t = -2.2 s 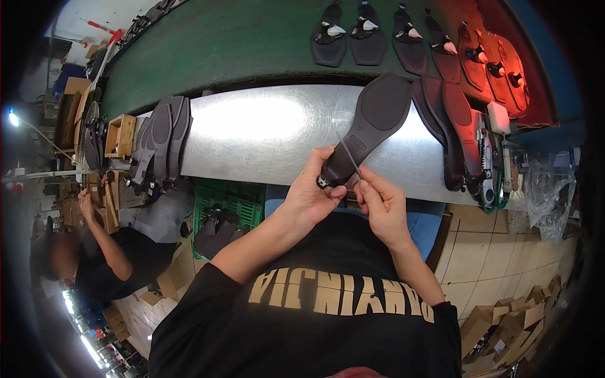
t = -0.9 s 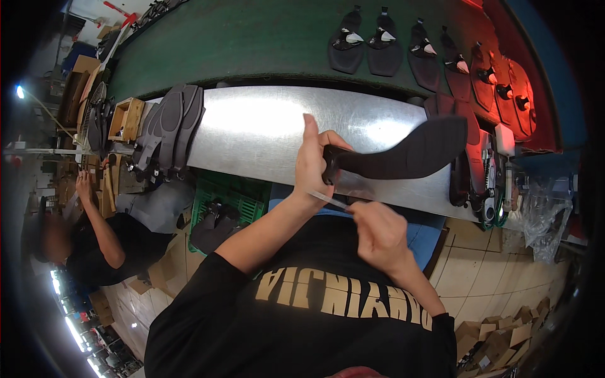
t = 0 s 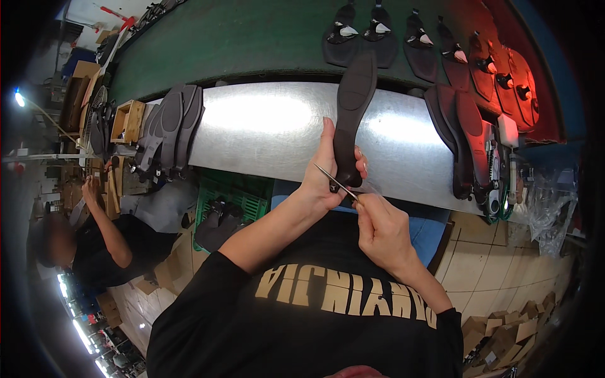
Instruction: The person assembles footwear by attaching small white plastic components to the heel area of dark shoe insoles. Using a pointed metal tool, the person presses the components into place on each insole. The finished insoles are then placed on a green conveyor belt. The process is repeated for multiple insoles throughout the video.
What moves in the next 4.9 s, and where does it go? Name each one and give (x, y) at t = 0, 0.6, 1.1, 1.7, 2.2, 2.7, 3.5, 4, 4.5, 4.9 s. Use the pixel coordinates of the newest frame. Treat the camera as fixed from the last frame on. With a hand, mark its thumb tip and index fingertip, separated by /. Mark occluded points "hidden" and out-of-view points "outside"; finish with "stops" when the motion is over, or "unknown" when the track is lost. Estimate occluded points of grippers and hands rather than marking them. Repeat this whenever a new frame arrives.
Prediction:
metal awl with wooden handle: (354, 197) (385, 187) (376, 182) (385, 173) (422, 169) (537, 186) (426, 135) (434, 150) stops
dark insole with black heel attached: (352, 113) (350, 110) (325, 106) (332, 109) (370, 108) (522, 116) (496, 124) stops
dark shoe insole: (340, 43) (340, 43) (340, 43) (340, 43) (340, 43) (340, 43) (323, 80) (460, 173) (396, 188) (389, 191)
black heel with white base: (342, 31) (342, 31) (342, 31) (342, 31) (342, 31) (342, 31) (320, 44) (383, 159) (364, 175) (364, 172)
left hand: (321, 118)/(352, 153) (352, 123)/(373, 117) (371, 170)/(361, 117) (363, 178)/(357, 125) (378, 176)/(376, 123) (346, 51)/(340, 39) (317, 52)/(315, 46) (368, 162)/(377, 147) (351, 173)/(357, 154) (354, 179)/(361, 157)
right hand: (351, 215)/(353, 213) (385, 178)/(384, 144) (379, 181)/(377, 147) (384, 180)/(373, 158) (403, 172)/(396, 156) (520, 184)/(521, 179) (428, 148)/(431, 132) (447, 172)/(458, 157) (390, 205)/(402, 175) (385, 209)/(393, 182)

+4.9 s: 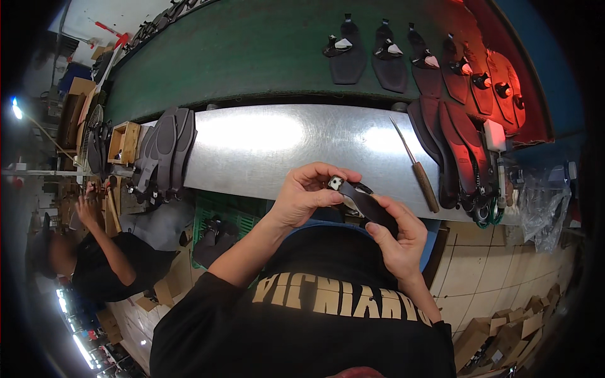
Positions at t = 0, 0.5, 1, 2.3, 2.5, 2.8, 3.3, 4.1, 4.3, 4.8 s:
dark shoe insole: (372, 208) (372, 208) (373, 211) (377, 215) (373, 216) (372, 213) (370, 216) (366, 218) (367, 220) (367, 224)
black heel with white base: (346, 191) (346, 190) (348, 195) (355, 199) (355, 199) (354, 198) (352, 196) (340, 209) (343, 211) (339, 215)
left hand: (338, 197)/(344, 176) (340, 198)/(346, 176) (339, 203)/(348, 183) (335, 200)/(356, 183) (336, 199)/(358, 183) (338, 201)/(357, 184) (336, 201)/(356, 184) (338, 186)/(352, 195) (343, 191)/(355, 200) (347, 209)/(353, 207)
right hand: (369, 225)/(377, 198) (370, 224)/(376, 196) (374, 222)/(376, 196) (368, 219)/(369, 201) (365, 220)/(364, 209) (362, 224)/(361, 212) (353, 228)/(358, 215) (362, 216)/(371, 212) (362, 216)/(373, 214) (361, 220)/(367, 216)

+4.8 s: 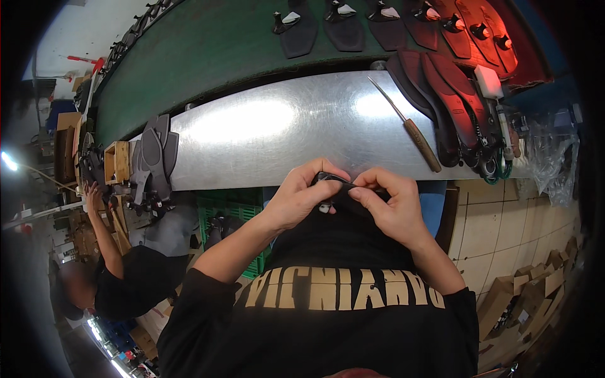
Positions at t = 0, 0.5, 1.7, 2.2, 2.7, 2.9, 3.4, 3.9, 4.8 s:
metal awl with wooden handle: (406, 122) (400, 113) (357, 165) (347, 179) (340, 181) (330, 204) (339, 154) (338, 169) (398, 142)
dark shoe insole: (359, 197) (327, 128) (371, 125) (388, 147) (379, 151) (379, 148) (344, 91) (295, 89) (350, 68)
black heel with white base: (328, 192) (271, 159) (316, 175) (318, 166) (303, 166) (300, 164) (325, 175) (310, 169) (388, 134)
left hand: (337, 184)/(344, 180) (267, 144)/(277, 134) (315, 135)/(331, 149) (278, 121)/(325, 151) (254, 126)/(315, 153) (259, 120)/(302, 152) (281, 129)/(333, 135) (271, 121)/(314, 138) (299, 95)/(390, 102)
right hand: (354, 193)/(359, 188) (412, 116)/(413, 102) (359, 179)/(350, 158) (349, 185)/(337, 163) (351, 190)/(344, 180) (347, 201)/(340, 192) (350, 165)/(339, 136) (347, 181)/(347, 178) (388, 139)/(397, 113)

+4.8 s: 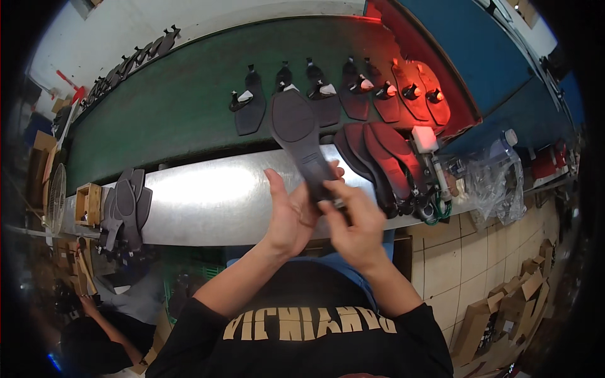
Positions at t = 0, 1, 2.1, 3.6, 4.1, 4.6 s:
metal awl with wooden handle: (338, 204) (347, 167) (339, 184) stops
dark shoe insole: (302, 144) (396, 151) stops
dark shoe insole: (250, 107) (250, 107) (269, 153) (309, 234) (310, 234) (311, 241)
black heel with white base: (241, 99) hidden (261, 138) (280, 225) (281, 225) (284, 232)
left hand: (262, 171)/(333, 172) (226, 105)/(244, 89) (269, 156)/(260, 143) (281, 234)/(285, 213) (282, 234)/(286, 213) (280, 243)/(286, 219)
right hand: (331, 203)/(337, 182) (358, 190)/(356, 170) (354, 189)/(346, 176) (312, 249)/(308, 223) stops

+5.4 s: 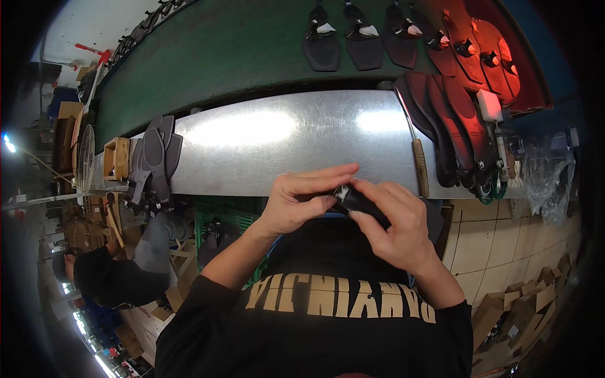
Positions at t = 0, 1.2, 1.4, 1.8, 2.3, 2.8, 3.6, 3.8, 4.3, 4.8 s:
metal awl with wooden handle: (416, 141) (416, 141) (416, 141) (416, 141) (416, 141) (416, 141) (407, 129) (412, 134) (348, 190) (342, 193)
dark shoe insole: (367, 207) (362, 212) (363, 212) (365, 203) (368, 209) (368, 213) (300, 129) (324, 131) (358, 129) (362, 137)
black heel with white base: (342, 196) (345, 193) (346, 193) (345, 187) (338, 204) (335, 210) (269, 170) (293, 175) (316, 167) (319, 180)
left hand: (326, 202)/(348, 179) (332, 198)/(353, 177) (334, 198)/(354, 177) (334, 192)/(353, 170) (332, 195)/(350, 188) (342, 202)/(351, 202) (259, 159)/(275, 143) (284, 161)/(300, 148) (310, 150)/(327, 152) (318, 156)/(331, 158)
right hand: (360, 212)/(362, 183) (353, 227)/(358, 210) (352, 224)/(358, 211) (352, 220)/(355, 209) (361, 209)/(368, 203) (357, 212)/(365, 209) (413, 140)/(415, 119) (415, 149)/(417, 121) (355, 198)/(355, 158) (350, 199)/(350, 166)

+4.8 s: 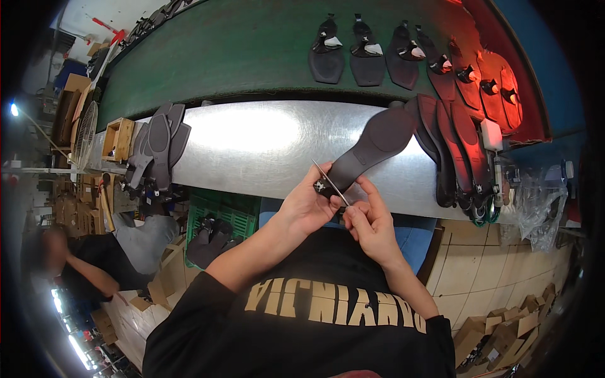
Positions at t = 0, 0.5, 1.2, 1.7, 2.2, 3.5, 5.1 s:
metal awl with wooden handle: (346, 202) (356, 196) (347, 195) (355, 196) (341, 184) (427, 180) hidden
dark shoe insole: (369, 151) (379, 153) (374, 161) (373, 135) (323, 129) (442, 94) (487, 138)
black heel with white base: (323, 187) (318, 180) (306, 179) (309, 179) (318, 195) (424, 166) hidden
dark shoe insole: (326, 56) (326, 56) (326, 56) (326, 56) (326, 56) (326, 56) (429, 174)
black heel with white base: (328, 43) (328, 43) (328, 43) (328, 43) (328, 43) (328, 43) (354, 173)
left hand: (325, 164)/(336, 167) (296, 141)/(326, 167) (273, 132)/(307, 170) (285, 133)/(316, 163) (291, 140)/(330, 163) (380, 86)/(438, 121) (343, 178)/(350, 163)
right hand: (352, 209)/(355, 178) (361, 202)/(353, 181) (351, 205)/(348, 195) (357, 205)/(353, 181) (348, 193)/(346, 176) (422, 170)/(433, 159) (419, 178)/(430, 163)

